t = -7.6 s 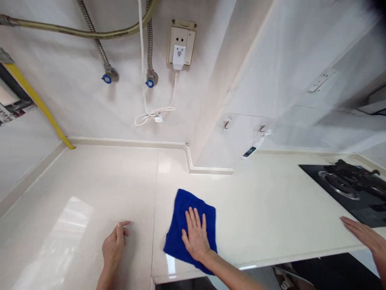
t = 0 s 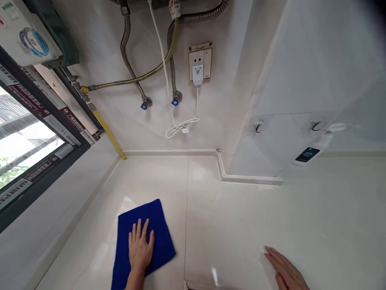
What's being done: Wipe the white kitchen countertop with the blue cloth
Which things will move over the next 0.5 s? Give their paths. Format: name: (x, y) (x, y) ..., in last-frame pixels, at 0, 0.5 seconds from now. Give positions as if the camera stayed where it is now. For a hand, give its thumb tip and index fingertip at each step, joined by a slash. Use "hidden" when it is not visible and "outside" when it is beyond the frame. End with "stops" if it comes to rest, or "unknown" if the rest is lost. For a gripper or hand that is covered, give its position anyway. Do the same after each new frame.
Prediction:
blue cloth: (142, 241) (105, 258)
left hand: (151, 232)/(147, 220) (114, 244)/(104, 240)

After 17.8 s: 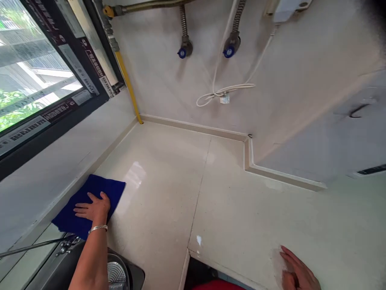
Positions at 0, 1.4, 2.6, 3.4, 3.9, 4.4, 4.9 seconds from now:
blue cloth: (90, 205) (269, 254) (211, 211) outside outside outside outside
left hand: (102, 193)/(89, 195) (285, 265)/(290, 243) (218, 212)/(215, 197) outside/(173, 277) outside outside outside
right hand: (289, 273)/(286, 253) outside (228, 208)/(224, 194) (184, 272)/(170, 256) outside outside outside

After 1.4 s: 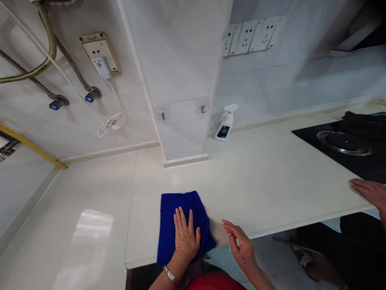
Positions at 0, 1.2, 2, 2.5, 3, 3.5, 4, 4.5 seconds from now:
blue cloth: (183, 227) (141, 221) outside outside outside outside outside (138, 229)
left hand: (196, 228)/(191, 211) (146, 219)/(141, 207) outside outside outside outside outside (147, 222)/(147, 210)
right hand: (232, 235)/(223, 227) (155, 209)/(146, 200) outside outside outside outside outside (152, 219)/(150, 207)

